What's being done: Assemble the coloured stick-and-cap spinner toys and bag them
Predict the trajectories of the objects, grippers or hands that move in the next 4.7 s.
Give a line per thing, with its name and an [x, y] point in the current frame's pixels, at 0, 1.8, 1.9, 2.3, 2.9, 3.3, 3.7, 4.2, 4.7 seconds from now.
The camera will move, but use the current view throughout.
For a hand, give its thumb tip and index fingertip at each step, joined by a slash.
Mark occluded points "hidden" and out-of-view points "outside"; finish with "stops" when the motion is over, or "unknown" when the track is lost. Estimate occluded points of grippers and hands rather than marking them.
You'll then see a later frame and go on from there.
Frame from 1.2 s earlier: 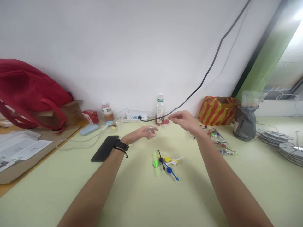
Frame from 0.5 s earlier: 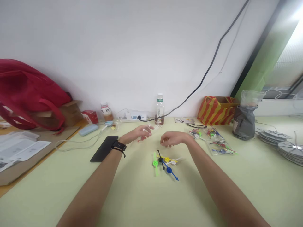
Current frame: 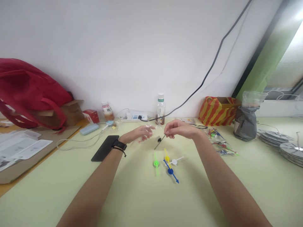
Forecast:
small clear plastic bag: [147, 132] [148, 129] [148, 129] [151, 131] [158, 137] stops
black spinner toy: [160, 140] [145, 126] [145, 127] [152, 131] [162, 138] [164, 139] [164, 138] [163, 138] [161, 136]
green spinner toy: [156, 164] [156, 164] [156, 164] [151, 139] [169, 114] [171, 113] [167, 117] [162, 131] [163, 135]
left hand: [152, 134]/[156, 130] [146, 122]/[148, 125] [149, 124]/[150, 125] [158, 135]/[158, 130] [164, 142]/[163, 137] [166, 145]/[165, 136] [167, 144]/[166, 138] [165, 142]/[164, 137] [165, 141]/[164, 140]
right hand: [168, 135]/[166, 135] [160, 157]/[154, 158] [161, 164]/[154, 166] [152, 143]/[148, 141] [166, 116]/[170, 113] [165, 114]/[171, 117] [168, 119]/[167, 120] [165, 128]/[162, 128] [168, 132]/[165, 132]

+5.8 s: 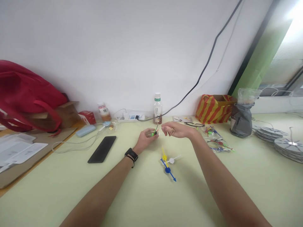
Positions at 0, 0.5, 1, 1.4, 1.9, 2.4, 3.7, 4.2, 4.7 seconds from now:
yellow spinner toy: [164, 158] [164, 155] [161, 116] [154, 132] [152, 134] [149, 133] stops
left hand: [159, 136]/[156, 131] [159, 135]/[155, 131] [163, 140]/[160, 135] [163, 140]/[160, 136] [161, 137]/[158, 133] [157, 134]/[155, 131] [154, 130]/[154, 129] [156, 132]/[154, 129] [157, 136]/[152, 126]
right hand: [162, 129]/[167, 135] [162, 149]/[162, 149] [168, 111]/[167, 112] [158, 123]/[156, 124] [177, 121]/[176, 117] [161, 135]/[162, 136] [159, 134]/[161, 136] [160, 134]/[160, 133] [181, 164]/[176, 156]

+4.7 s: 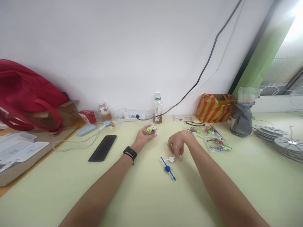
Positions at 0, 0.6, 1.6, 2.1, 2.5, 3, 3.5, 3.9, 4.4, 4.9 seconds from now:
small clear plastic bag: [152, 131] [155, 135] [157, 136] [155, 134] [153, 134] [156, 136] stops
green spinner toy: [150, 132] [156, 135] [156, 138] hidden hidden hidden hidden hidden hidden hidden
yellow spinner toy: [148, 131] [153, 135] [154, 138] [153, 135] [153, 136] [154, 137] stops
white spinner toy: [171, 159] [167, 123] [157, 131] [157, 132] [158, 131] hidden hidden hidden hidden hidden
blue spinner toy: [168, 169] [168, 169] [168, 169] [168, 169] [167, 157] [162, 115] [153, 127] [155, 125] [156, 133] [157, 134]
left hand: [157, 135]/[152, 125] [162, 139]/[159, 130] [163, 141]/[161, 133] [161, 137]/[159, 131] [161, 139]/[159, 131] [162, 138]/[159, 131] [162, 138]/[159, 132] [162, 138]/[159, 132] [162, 138]/[159, 131] [156, 127]/[160, 125]
right hand: [180, 163]/[175, 155] [173, 123]/[170, 125] [166, 122]/[162, 123] [164, 162]/[164, 157] [162, 155]/[162, 154] [164, 111]/[164, 113] [160, 125]/[156, 126] [163, 120]/[158, 119] [165, 124]/[161, 125] [158, 119]/[162, 129]

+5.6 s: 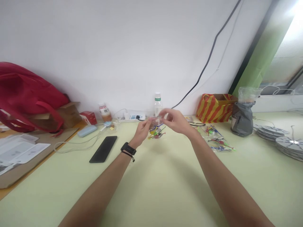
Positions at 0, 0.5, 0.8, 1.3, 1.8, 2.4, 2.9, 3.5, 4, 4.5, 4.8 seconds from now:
small clear plastic bag: [157, 129] [147, 119] [151, 123] [157, 127] [158, 128] [159, 127] [154, 128] [159, 129] [156, 128] stops
yellow spinner toy: [152, 133] [143, 124] [147, 128] [153, 132] [154, 133] [155, 133] [151, 133] [156, 134] [153, 134] stops
blue spinner toy: [154, 129] [143, 117] [150, 123] [155, 127] [157, 128] [158, 128] [154, 128] [159, 130] [156, 129] stops
left hand: [152, 118]/[158, 118] [136, 108]/[143, 109] [148, 113]/[154, 113] [153, 116]/[159, 114] [154, 117]/[159, 116] [151, 115]/[156, 116] [150, 114]/[155, 115] [152, 121]/[152, 117] [148, 118]/[150, 117] [149, 120]/[149, 119] [147, 119]/[149, 118]
right hand: [162, 119]/[160, 116] [157, 125]/[159, 130] [160, 123]/[158, 120] [161, 120]/[161, 122] [162, 115]/[162, 118] [164, 121]/[165, 118] [162, 117]/[162, 114] [163, 117]/[162, 116] [166, 116]/[163, 117] [163, 118]/[163, 117] [166, 116]/[163, 116]

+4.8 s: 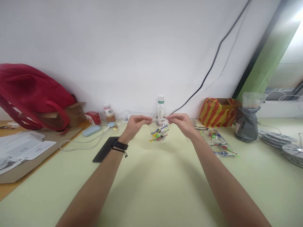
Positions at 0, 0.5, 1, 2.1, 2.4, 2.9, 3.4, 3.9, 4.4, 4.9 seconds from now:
small clear plastic bag: [160, 131] [159, 129] [158, 129] [160, 130] [160, 135] [159, 141] [162, 143] [163, 144] stops
red spinner toy: hidden hidden hidden hidden hidden [161, 147] [165, 148] [166, 149] [168, 150] [169, 152]
green spinner toy: hidden hidden hidden hidden hidden [156, 149] [161, 150] [162, 151] [163, 152] [164, 153]
yellow spinner toy: [155, 136] [155, 134] [154, 133] [157, 132] [156, 137] [153, 143] [157, 145] [158, 146] [159, 147] [159, 148]
blue spinner toy: [158, 131] [158, 129] [157, 128] [159, 132] [160, 132] [158, 139] [162, 141] [163, 141] stops
left hand: [151, 120]/[152, 119] [154, 122]/[154, 121] [154, 122]/[153, 117] [158, 125]/[158, 125] [160, 127]/[160, 130] [157, 130]/[153, 132] [158, 132]/[151, 136] [158, 134]/[152, 137] [159, 134]/[153, 138] [159, 136]/[153, 140]
right hand: [169, 119]/[167, 119] [165, 120]/[165, 120] [166, 121]/[164, 116] [166, 123]/[165, 124] [161, 128]/[161, 128] [163, 132]/[167, 136] [166, 135]/[170, 137] [167, 135]/[171, 138] [168, 135]/[171, 138] [169, 137]/[172, 139]

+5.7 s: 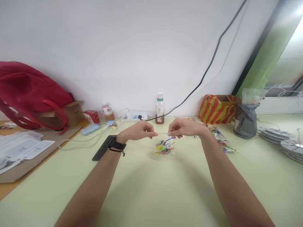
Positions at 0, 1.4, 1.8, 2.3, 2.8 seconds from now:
small clear plastic bag: [164, 145] [209, 145] stops
left hand: [158, 136]/[153, 139] [193, 146]/[191, 131] [192, 145]/[186, 127] [177, 128]/[175, 114] [186, 136]/[187, 125]
right hand: [170, 137]/[172, 139] [175, 109]/[174, 112] [172, 110]/[172, 113] [162, 117]/[162, 115] [175, 107]/[176, 105]

